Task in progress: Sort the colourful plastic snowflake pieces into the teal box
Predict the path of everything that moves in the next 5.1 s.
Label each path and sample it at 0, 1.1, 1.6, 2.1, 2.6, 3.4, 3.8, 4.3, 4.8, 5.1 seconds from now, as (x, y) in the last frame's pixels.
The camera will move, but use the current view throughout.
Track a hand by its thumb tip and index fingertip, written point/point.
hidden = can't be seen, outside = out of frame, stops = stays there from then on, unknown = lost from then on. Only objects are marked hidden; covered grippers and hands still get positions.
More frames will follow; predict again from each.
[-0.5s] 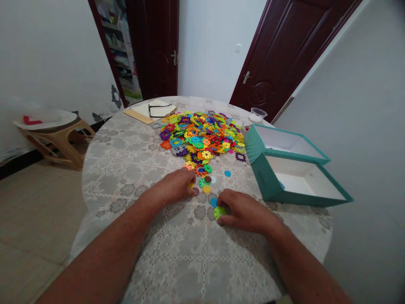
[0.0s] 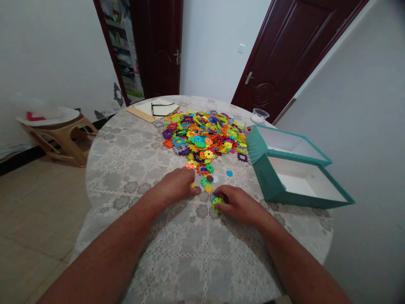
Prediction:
lime green snowflake piece: (217, 203) (221, 189) (280, 168) (279, 171) hidden hidden hidden hidden hidden hidden
small yellow snowflake piece: (193, 185) hidden (193, 187) (193, 187) (193, 187) (200, 184) (203, 183) stops
left hand: (199, 191)/(192, 185) (201, 187)/(203, 185) (189, 189)/(191, 183) (188, 191)/(191, 186) (191, 187)/(193, 187) (199, 183)/(201, 184) (201, 185)/(205, 183) (201, 185)/(207, 180) (201, 187)/(202, 183) (203, 188)/(206, 185)
right hand: (218, 205)/(214, 199) (219, 190)/(219, 190) (277, 168)/(277, 166) (279, 170)/(278, 169) (218, 187)/(218, 184) (213, 183)/(211, 184) (213, 186)/(211, 187) (212, 187)/(208, 182) (212, 189)/(208, 188) (214, 190)/(209, 188)

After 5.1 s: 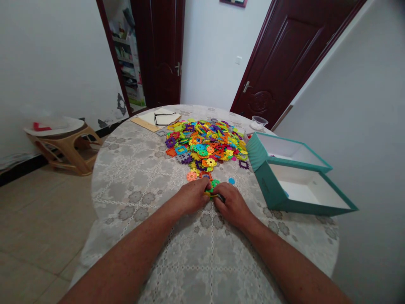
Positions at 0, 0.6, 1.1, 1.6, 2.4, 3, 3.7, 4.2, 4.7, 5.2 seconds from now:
small light blue snowflake piece: (232, 181) (232, 181) (232, 181) (232, 181) (232, 181) (232, 181) (237, 184) (226, 185) (219, 184) (218, 188)
small yellow snowflake piece: (215, 196) hidden hidden hidden (223, 185) hidden hidden hidden hidden hidden
left hand: (206, 197)/(209, 193) (207, 199)/(210, 191) (206, 198)/(210, 191) (208, 197)/(211, 191) (213, 192)/(216, 186) (203, 181)/(205, 181) (202, 188)/(207, 181) (202, 189)/(207, 180) (200, 189)/(204, 184) (203, 190)/(203, 187)
right hand: (217, 198)/(213, 197) (215, 195)/(213, 196) (214, 193)/(211, 193) (215, 193)/(209, 192) (230, 188)/(226, 187) (267, 175)/(263, 167) (235, 186)/(236, 185) (226, 188)/(224, 181) (218, 188)/(218, 183) (217, 192)/(216, 186)

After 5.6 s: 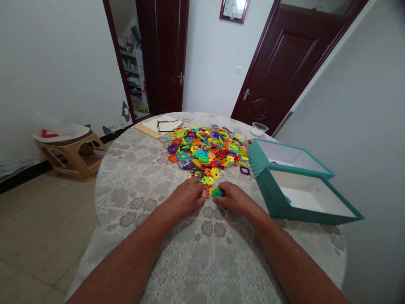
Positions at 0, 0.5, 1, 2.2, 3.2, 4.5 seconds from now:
lime green snowflake piece: (207, 181) (207, 181) (207, 181) (207, 181) (215, 194) hidden
orange square frame piece: (206, 193) (209, 197) (210, 196) (209, 199) (209, 205) (215, 198)
left hand: (204, 198)/(202, 196) (206, 203)/(206, 195) (208, 203)/(207, 198) (203, 207)/(204, 207) (206, 202)/(209, 195) (206, 214)/(206, 212)
right hand: (217, 199)/(220, 197) (220, 201)/(219, 197) (220, 195)/(217, 196) (275, 171)/(275, 171) (218, 200)/(214, 193) (279, 171)/(279, 165)

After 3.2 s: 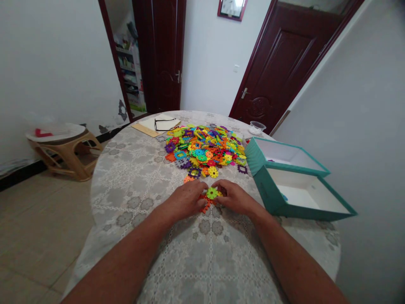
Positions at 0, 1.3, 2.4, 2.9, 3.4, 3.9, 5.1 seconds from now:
lime green snowflake piece: (212, 193) hidden (279, 187) (279, 187) hidden hidden hidden
orange square frame piece: (207, 204) (212, 197) (211, 187) (267, 150) hidden hidden hidden
orange snowflake piece: (189, 180) (189, 180) hidden (187, 178) (189, 181) (192, 183) (197, 186)
left hand: (203, 201)/(206, 194) (204, 212)/(203, 211) (212, 195)/(209, 192) (191, 176)/(191, 172) (185, 181)/(188, 177) (190, 186)/(190, 186) (191, 186)/(194, 186)
right hand: (216, 199)/(212, 191) (276, 169)/(276, 163) (209, 191)/(207, 194) (267, 151)/(267, 148) (259, 156)/(256, 153) (210, 197)/(210, 194) (201, 191)/(196, 188)

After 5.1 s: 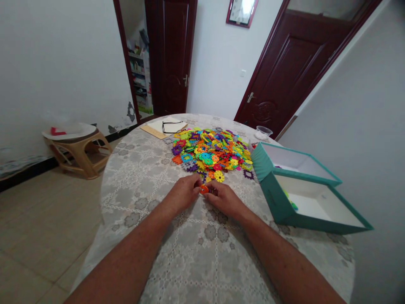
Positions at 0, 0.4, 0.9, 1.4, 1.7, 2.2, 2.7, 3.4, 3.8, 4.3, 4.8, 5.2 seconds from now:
orange snowflake piece: (204, 189) (233, 175) (294, 192) (293, 205) stops
purple square frame piece: (201, 177) (201, 177) (204, 184) (211, 201) (201, 194) (211, 205) (198, 188) (180, 179) stops
yellow snowflake piece: hidden hidden hidden (208, 201) (207, 203) (207, 203) (207, 203) (207, 203) (209, 205) (210, 205) (212, 206) (222, 204)
red snowflake piece: hidden hidden hidden hidden hidden (216, 193) (226, 192) stops
left hand: (198, 189)/(200, 189) (199, 186)/(203, 182) (199, 193)/(203, 189) (206, 209)/(207, 203) (197, 200)/(198, 196) (204, 210)/(208, 208) (192, 194)/(197, 191) (179, 185)/(178, 180) (205, 210)/(209, 201) (206, 209)/(208, 204) (209, 205)/(215, 205) (219, 205)/(218, 205)
right hand: (207, 194)/(203, 191) (237, 179)/(234, 180) (301, 184)/(297, 182) (218, 180)/(217, 169) (208, 178)/(210, 169) (218, 204)/(211, 202) (236, 196)/(238, 199) (235, 206)/(233, 205) (236, 215)/(237, 213) (234, 215)/(228, 207) (232, 211)/(232, 210) (222, 210)/(221, 209)

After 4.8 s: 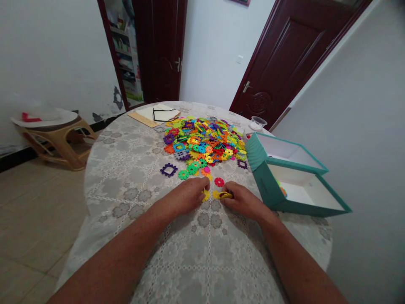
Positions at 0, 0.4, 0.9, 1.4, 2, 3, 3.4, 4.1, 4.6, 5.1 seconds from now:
purple square frame piece: (169, 170) (169, 170) (174, 166) (171, 170) (174, 169) (236, 173) (279, 150) hidden hidden hidden
yellow snowflake piece: (205, 195) (215, 193) (272, 166) (286, 172) hidden hidden hidden hidden hidden hidden
bunch of yellow snowflake pieces: (223, 195) (223, 196) (275, 169) (288, 174) hidden hidden hidden hidden hidden hidden
red snowflake piece: (219, 182) (219, 182) (219, 182) (219, 182) (219, 182) (219, 182) (219, 182) (219, 182) (220, 188) (221, 196)
green snowflake piece: (184, 175) (184, 175) (184, 175) (184, 175) (184, 175) (188, 171) (190, 170) (191, 177) (194, 180) (207, 192)
green snowflake piece: hidden hidden hidden hidden hidden hidden hidden hidden (208, 178) (223, 185)
left hand: (202, 194)/(207, 194) (212, 194)/(211, 194) (178, 170)/(178, 165) (171, 175)/(171, 170) (173, 173)/(171, 173) (185, 178)/(189, 174) (184, 181)/(190, 181) (191, 183)/(192, 172) (192, 192)/(197, 181) (203, 198)/(205, 189)
right hand: (225, 200)/(225, 198) (215, 199)/(214, 197) (271, 170)/(270, 168) (285, 174)/(287, 168) (271, 178)/(269, 178) (241, 177)/(236, 176) (283, 150)/(282, 147) (202, 161)/(206, 152) (203, 180)/(204, 170) (221, 189)/(218, 185)

